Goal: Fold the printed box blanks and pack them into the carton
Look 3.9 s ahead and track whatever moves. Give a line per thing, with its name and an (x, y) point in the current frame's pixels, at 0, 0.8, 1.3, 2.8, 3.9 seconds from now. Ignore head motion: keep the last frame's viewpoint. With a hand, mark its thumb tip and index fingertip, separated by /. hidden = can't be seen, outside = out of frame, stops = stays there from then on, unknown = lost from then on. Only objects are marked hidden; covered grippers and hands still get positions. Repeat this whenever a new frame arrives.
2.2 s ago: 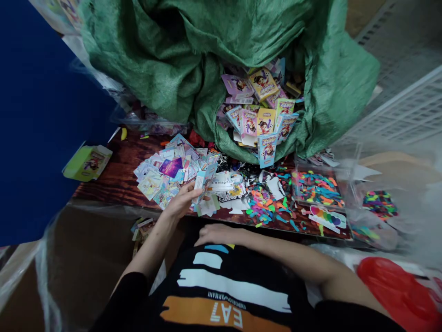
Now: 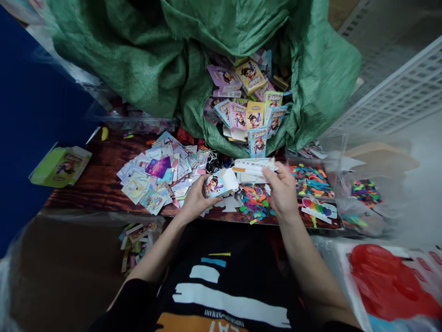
long white printed sticker: (253, 170) (232, 180) (231, 184) hidden hidden
left hand: (221, 198)/(213, 177) (215, 197)/(211, 177) (213, 198)/(216, 177) (225, 196)/(225, 177) (224, 202)/(218, 181)
right hand: (262, 168)/(262, 170) (239, 178)/(238, 179) (237, 185)/(237, 186) (235, 186)/(229, 186) (255, 196)/(255, 200)

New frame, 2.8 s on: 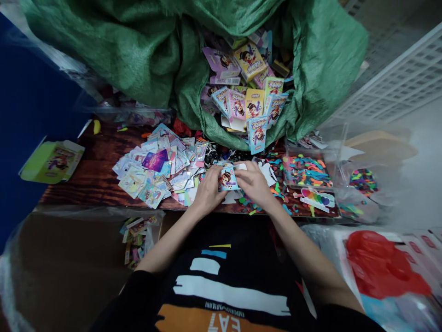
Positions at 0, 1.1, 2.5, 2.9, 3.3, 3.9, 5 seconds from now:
light blue printed cartoon box: (227, 179) (222, 183) (219, 186) (223, 188) (222, 188) (226, 182) (203, 184)
left hand: (224, 188)/(224, 168) (223, 194)/(218, 173) (220, 198)/(213, 177) (218, 198)/(216, 179) (219, 198)/(220, 180) (222, 194)/(219, 174) (211, 197)/(200, 177)
right hand: (235, 177)/(229, 178) (254, 188)/(254, 191) (249, 190)/(249, 193) (256, 182)/(258, 186) (231, 188)/(225, 192) (270, 172)/(266, 174) (281, 162)/(282, 159)

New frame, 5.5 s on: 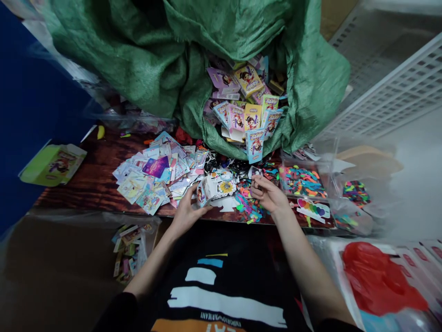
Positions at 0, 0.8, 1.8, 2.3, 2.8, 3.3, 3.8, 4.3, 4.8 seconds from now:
light blue printed cartoon box: (204, 193) (199, 190) (204, 186) (195, 188) (209, 186) (210, 189) (209, 188) (202, 179) (208, 181)
small blue balloon: hidden hidden hidden (224, 159) (235, 156) (220, 174) (210, 184) hidden hidden
left hand: (211, 205)/(201, 186) (202, 201)/(192, 182) (206, 197)/(198, 178) (196, 196)/(190, 177) (210, 199)/(203, 179) (206, 199)/(208, 180) (207, 197)/(204, 179) (205, 191)/(196, 173) (207, 193)/(201, 174)
right hand: (254, 182)/(253, 180) (234, 165)/(231, 160) (242, 161)/(237, 158) (225, 159)/(224, 160) (240, 148)/(242, 152) (219, 185)/(215, 185) (214, 165)/(214, 162) (213, 185)/(208, 173) (215, 189)/(209, 182)

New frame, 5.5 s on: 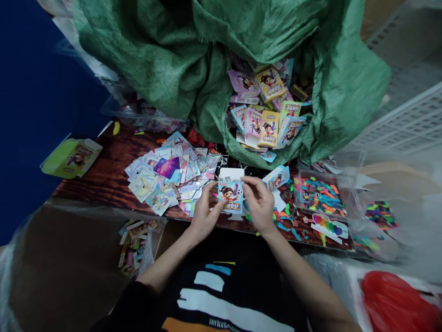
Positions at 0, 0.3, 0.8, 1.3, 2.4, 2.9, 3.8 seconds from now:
light blue printed cartoon box: (231, 194) (233, 204) (234, 206) (233, 209) (237, 228) (183, 207) (181, 156)
left hand: (227, 200)/(220, 182) (227, 208)/(228, 186) (227, 206)/(224, 189) (225, 209)/(225, 189) (234, 220)/(242, 206) (176, 202)/(178, 186) (174, 154)/(169, 148)
right hand: (242, 187)/(239, 182) (243, 193)/(240, 193) (242, 196)/(243, 198) (238, 194)/(237, 196) (245, 215)/(240, 211) (233, 219)/(229, 211) (223, 225)/(220, 222)

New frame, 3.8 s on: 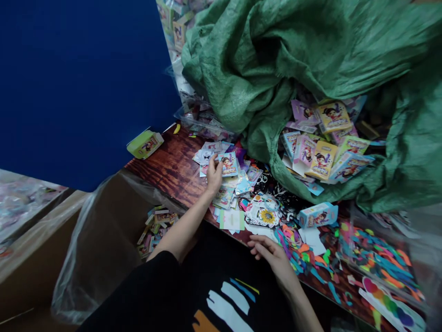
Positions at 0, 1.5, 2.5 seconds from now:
light blue printed cartoon box: (227, 164) (186, 173) (186, 173)
left hand: (221, 161)/(217, 154) (215, 257)/(213, 263) (209, 291)/(205, 278)
right hand: (254, 241)/(249, 238) (243, 245)/(243, 248) (218, 277)/(218, 276)

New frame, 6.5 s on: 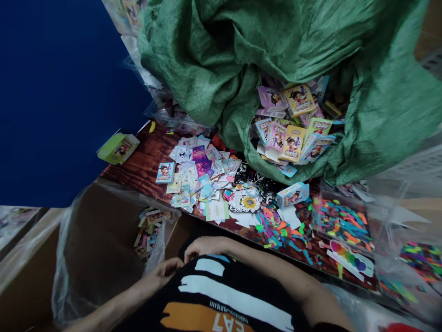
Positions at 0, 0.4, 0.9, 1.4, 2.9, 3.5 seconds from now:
left hand: (182, 277)/(183, 275) (176, 282)/(179, 276) (183, 264)/(180, 262) (188, 266)/(186, 260) (191, 248)/(197, 248) (188, 279)/(193, 272)
right hand: (193, 264)/(190, 270) (184, 265)/(184, 264) (188, 266)/(187, 255) (189, 262)/(196, 253) (182, 270)/(193, 267) (194, 264)/(198, 267)

